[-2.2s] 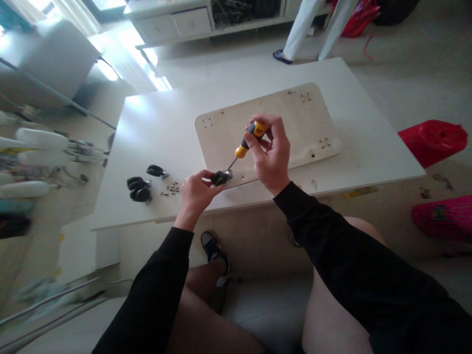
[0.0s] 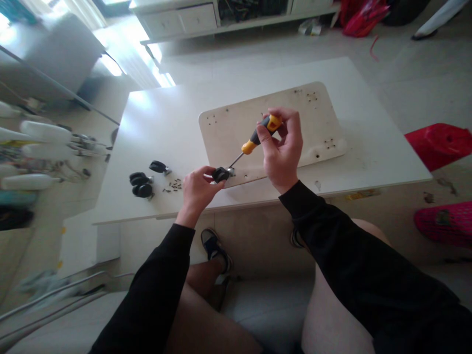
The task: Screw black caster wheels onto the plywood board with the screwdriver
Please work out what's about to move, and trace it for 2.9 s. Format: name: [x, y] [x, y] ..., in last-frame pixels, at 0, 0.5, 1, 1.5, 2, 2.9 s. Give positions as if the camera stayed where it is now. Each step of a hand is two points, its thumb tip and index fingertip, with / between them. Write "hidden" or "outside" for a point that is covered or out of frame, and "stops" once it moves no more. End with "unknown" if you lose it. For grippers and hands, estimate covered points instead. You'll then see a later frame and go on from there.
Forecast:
yellow and black screwdriver: [254, 141] [260, 135] [262, 135] [272, 137] [272, 138] [261, 140]
black caster wheel: [222, 174] [216, 172] [166, 167] [176, 156] stops
left hand: [223, 182]/[218, 174] [217, 178]/[211, 172] [170, 170]/[161, 168] [181, 162]/[168, 159] [237, 172]/[236, 165] [168, 167]/[166, 164]
right hand: [259, 128]/[264, 114] [268, 122]/[276, 108] [272, 122]/[286, 111] [280, 128]/[296, 113] [283, 123]/[301, 112] [270, 126]/[289, 116]

